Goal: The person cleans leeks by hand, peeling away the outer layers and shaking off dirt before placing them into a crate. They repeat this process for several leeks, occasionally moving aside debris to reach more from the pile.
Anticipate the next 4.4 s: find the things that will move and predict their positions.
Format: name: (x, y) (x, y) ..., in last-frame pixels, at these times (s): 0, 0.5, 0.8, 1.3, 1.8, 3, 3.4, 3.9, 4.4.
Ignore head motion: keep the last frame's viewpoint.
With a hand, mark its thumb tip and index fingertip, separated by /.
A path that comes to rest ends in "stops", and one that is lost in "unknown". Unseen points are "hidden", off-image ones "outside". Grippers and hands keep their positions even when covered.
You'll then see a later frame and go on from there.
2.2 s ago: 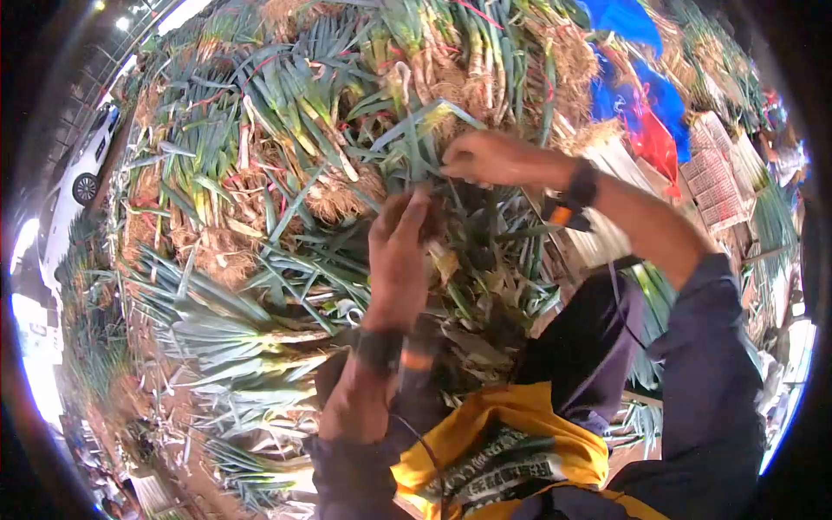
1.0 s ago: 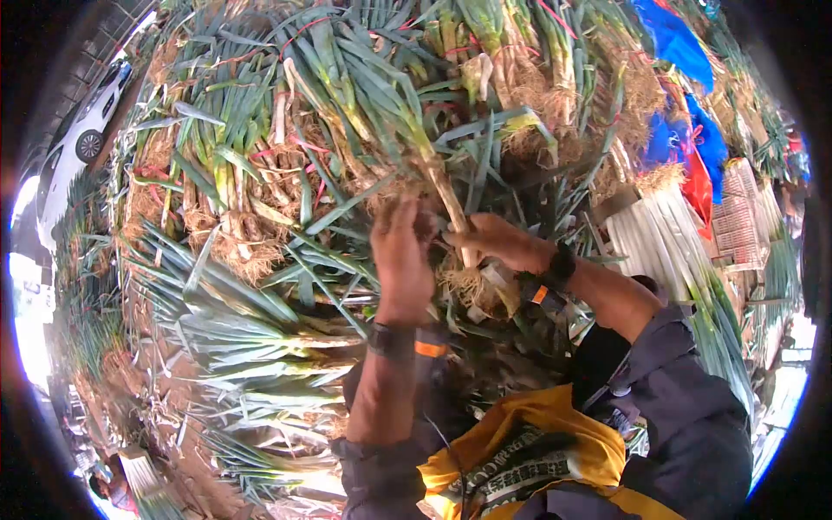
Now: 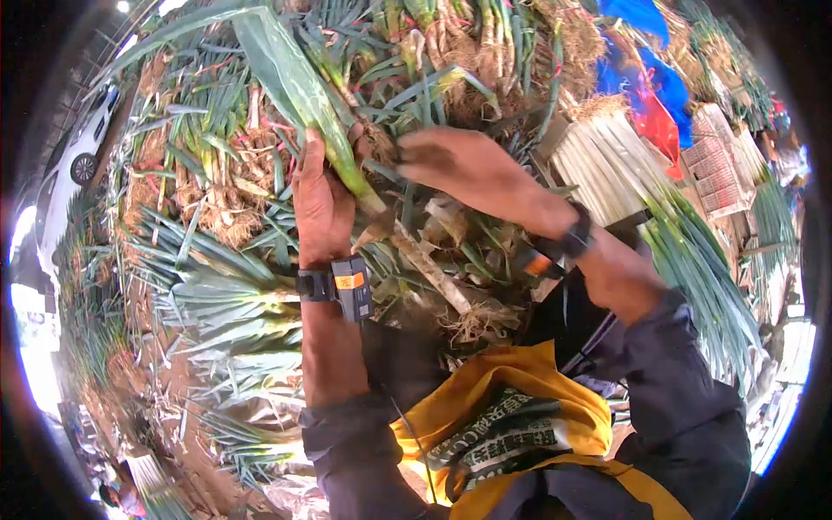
long leek with white stalk and green leaves: (360, 190) (362, 209) (342, 195) (334, 190) (351, 185) (349, 184) (363, 204) (348, 197) (354, 210)
left hand: (310, 135)/(328, 122) (313, 146)/(325, 124) (298, 145)/(294, 136) (260, 145)/(279, 124) (282, 147)/(309, 129) (294, 144)/(292, 129) (318, 152)/(306, 141) (284, 149)/(300, 135) (288, 154)/(306, 140)
right hand: (408, 173)/(406, 149) (344, 186)/(346, 162) (358, 199)/(351, 175) (393, 191)/(395, 175) (350, 174)/(354, 174) (371, 206)/(375, 192) (440, 274)/(435, 265) (372, 177)/(367, 160) (326, 190)/(332, 172)

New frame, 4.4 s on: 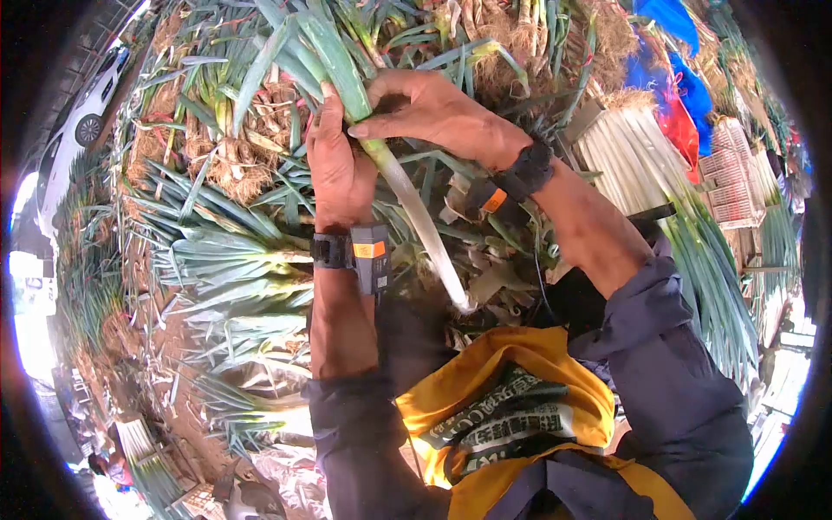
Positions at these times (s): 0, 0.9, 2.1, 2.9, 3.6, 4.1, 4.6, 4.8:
long leek with white stalk and green leaves: (387, 164) (365, 157) (365, 138) (360, 147) (345, 152) (339, 158) (340, 153) (344, 153)
left hand: (325, 95)/(346, 84) (324, 96)/(319, 92) (296, 89)/(311, 71) (263, 101)/(310, 67) (248, 106)/(304, 71) (239, 118)/(298, 72) (238, 116)/(288, 74) (252, 113)/(290, 72)
right hand: (365, 135)/(372, 118) (472, 189)/(470, 168) (388, 156)/(394, 139) (385, 162)/(386, 152) (387, 157)/(393, 146) (439, 152)/(446, 147) (392, 196)/(392, 175) (395, 199)/(395, 177)

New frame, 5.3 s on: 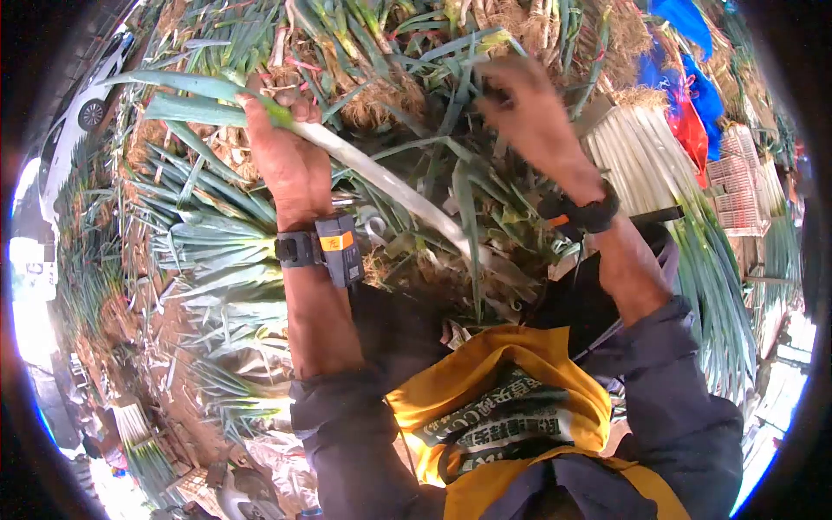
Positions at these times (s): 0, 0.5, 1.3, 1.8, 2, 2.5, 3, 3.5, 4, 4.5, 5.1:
long leek with white stalk and green leaves: (328, 140) (360, 129) (330, 128) (302, 121) (295, 121) (297, 118) (299, 127) (271, 145) (283, 139) (289, 142) (280, 150)
left hand: (245, 98)/(264, 73) (334, 85)/(311, 51) (289, 84)/(265, 70) (258, 94)/(268, 78) (250, 96)/(263, 82) (253, 90)/(263, 80) (257, 95)/(262, 73) (203, 120)/(220, 86) (216, 114)/(238, 77) (212, 114)/(249, 66) (199, 133)/(224, 91)
right hand: (476, 103)/(480, 83) (392, 159)/(394, 144) (420, 196)/(425, 162) (368, 173)/(369, 149) (377, 177)/(376, 159) (381, 176)/(382, 160) (396, 212)/(388, 199) (488, 227)/(495, 219) (389, 192)/(394, 182) (413, 187)/(424, 179) (453, 165)/(461, 145)

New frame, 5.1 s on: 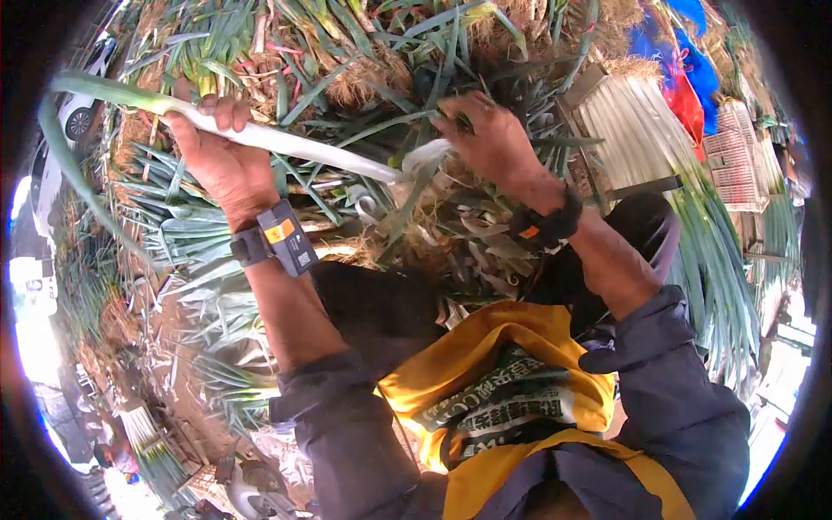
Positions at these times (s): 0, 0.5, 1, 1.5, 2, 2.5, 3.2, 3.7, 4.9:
long leek with white stalk and green leaves: (247, 134) (242, 155) (264, 137) (250, 154) (242, 146) (263, 107) (307, 88) (307, 85) (319, 106)
left hand: (164, 126)/(189, 82) (165, 158)/(180, 139) (175, 153)/(188, 136) (173, 153)/(191, 147) (168, 145)/(195, 135) (215, 87)/(225, 69) (287, 60)/(283, 43) (263, 64)/(279, 45) (286, 56)/(267, 54)
right hand: (431, 135)/(439, 115) (468, 217)/(463, 201) (428, 156)/(406, 138) (475, 231)/(469, 215) (622, 127)/(620, 81) (395, 115)/(394, 98) (352, 136)/(354, 120) (415, 122)/(405, 88) (406, 133)/(420, 123)

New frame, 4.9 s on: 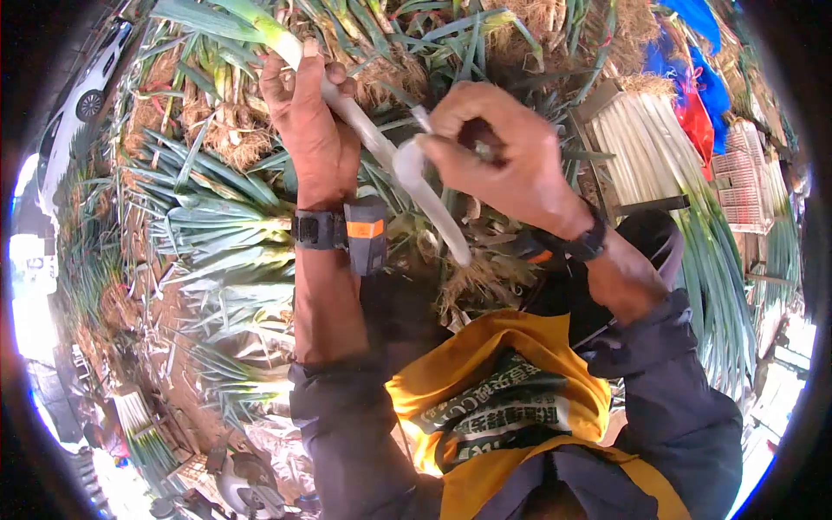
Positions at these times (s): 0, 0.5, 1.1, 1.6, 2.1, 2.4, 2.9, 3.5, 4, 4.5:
long leek with white stalk and green leaves: (343, 107) (333, 94) (322, 100) (307, 117) (290, 112) (278, 125) (256, 148) (274, 131) stops
left hand: (313, 54)/(294, 50) (297, 58)/(287, 48) (250, 64)/(276, 33) (219, 91)/(253, 37) (201, 98)/(224, 48) (185, 116)/(208, 64) (162, 157)/(175, 113) (183, 123)/(206, 77) (189, 118)/(213, 73) (199, 110)/(218, 95)
right hand: (431, 141)/(446, 132) (420, 154)/(421, 144) (418, 153)/(418, 133) (467, 138)/(474, 122) (422, 208)/(420, 191) (414, 191)/(419, 173) (533, 125)/(534, 119) (399, 215)/(397, 193) (383, 220)/(386, 192) (408, 225)/(415, 207)

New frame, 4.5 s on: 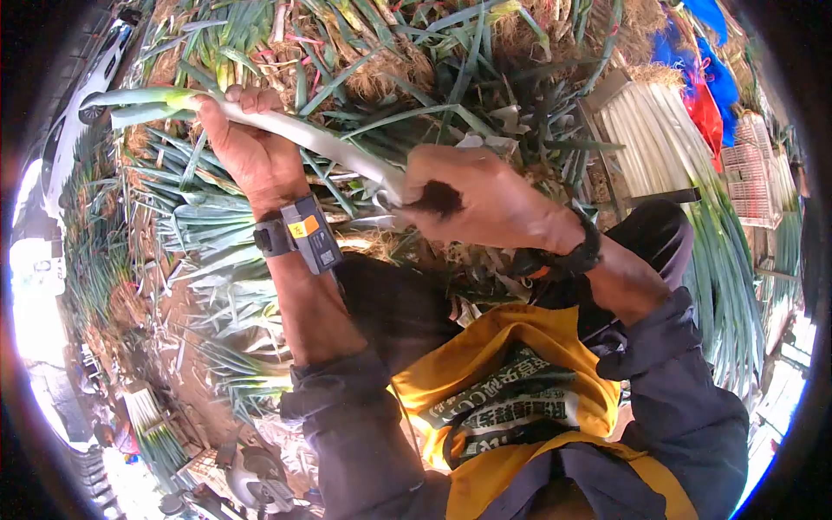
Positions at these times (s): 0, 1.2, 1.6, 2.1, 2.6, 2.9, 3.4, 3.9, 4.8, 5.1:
long leek with white stalk and green leaves: (276, 123) (270, 126) (261, 133) (228, 151) (235, 148) (229, 143) (241, 156) (235, 151) (228, 159) (218, 165)
left hand: (196, 109)/(216, 92) (200, 114)/(204, 112) (183, 129)/(205, 118) (171, 149)/(179, 141) (172, 137)/(182, 129) (175, 133)/(186, 125) (163, 156)/(181, 124) (164, 153)/(184, 128) (160, 159)/(179, 126) (153, 170)/(166, 128)
right hand: (411, 218)/(418, 200) (432, 178)/(438, 169) (428, 181)/(432, 169) (409, 185)/(411, 185) (433, 180)/(434, 178) (444, 194)/(445, 188) (426, 224)/(427, 206) (424, 199)/(437, 212) (440, 227)/(438, 222) (448, 227)/(430, 202)

